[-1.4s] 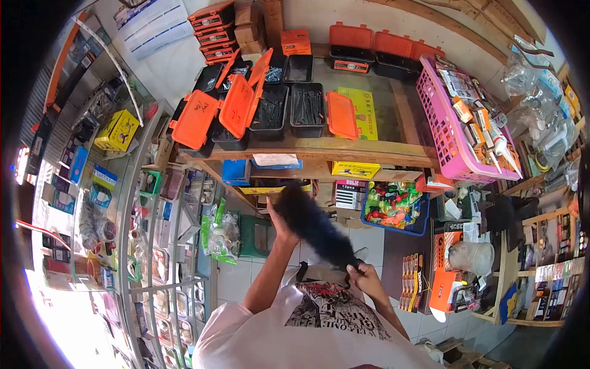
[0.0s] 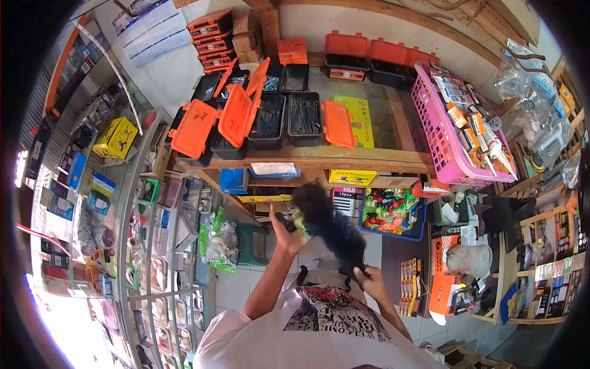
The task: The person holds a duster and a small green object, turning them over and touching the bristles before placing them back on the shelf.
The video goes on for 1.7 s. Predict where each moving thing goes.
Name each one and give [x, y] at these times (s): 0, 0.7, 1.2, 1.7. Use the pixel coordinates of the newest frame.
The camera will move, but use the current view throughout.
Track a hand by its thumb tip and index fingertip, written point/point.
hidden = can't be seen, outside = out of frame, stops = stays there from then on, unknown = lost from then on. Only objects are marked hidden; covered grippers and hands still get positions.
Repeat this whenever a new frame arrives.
black feather duster with pink handle: [334, 232] [398, 154] [372, 125] [374, 127]
small green and black packaged item: [293, 222] [292, 234] [291, 240] [310, 248]
left hand: [274, 205]/[303, 196] [270, 219]/[301, 220] [274, 229]/[300, 235] [293, 229]/[321, 237]
right hand: [353, 271]/[358, 282] [399, 220]/[398, 208] [378, 173]/[385, 156] [390, 205]/[387, 199]

